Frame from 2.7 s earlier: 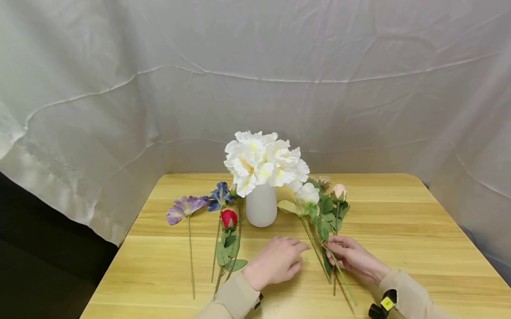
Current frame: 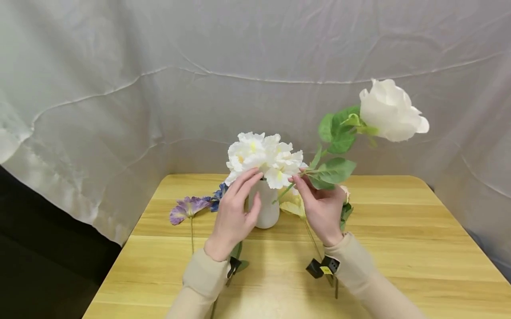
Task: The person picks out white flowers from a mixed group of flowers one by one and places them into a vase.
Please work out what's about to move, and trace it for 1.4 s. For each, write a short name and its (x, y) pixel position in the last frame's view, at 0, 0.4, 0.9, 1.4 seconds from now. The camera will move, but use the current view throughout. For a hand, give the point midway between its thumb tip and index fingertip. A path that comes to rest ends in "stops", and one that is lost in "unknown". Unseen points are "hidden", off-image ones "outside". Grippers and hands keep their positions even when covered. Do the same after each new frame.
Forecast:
white rose with leafy stem: (386, 113) (394, 125) (375, 129) (351, 128)
right hand: (300, 174) (295, 162) (292, 159) (286, 164)

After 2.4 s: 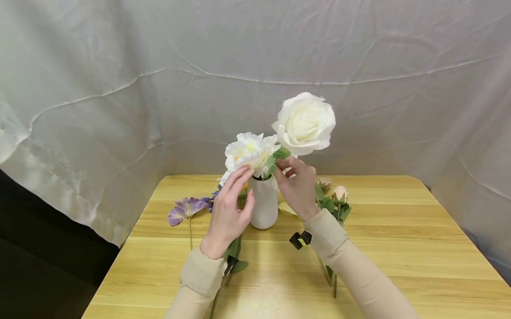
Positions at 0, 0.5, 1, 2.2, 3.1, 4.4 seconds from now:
white rose with leafy stem: (304, 125) (290, 142) (294, 161) (284, 158) (283, 158) (274, 157)

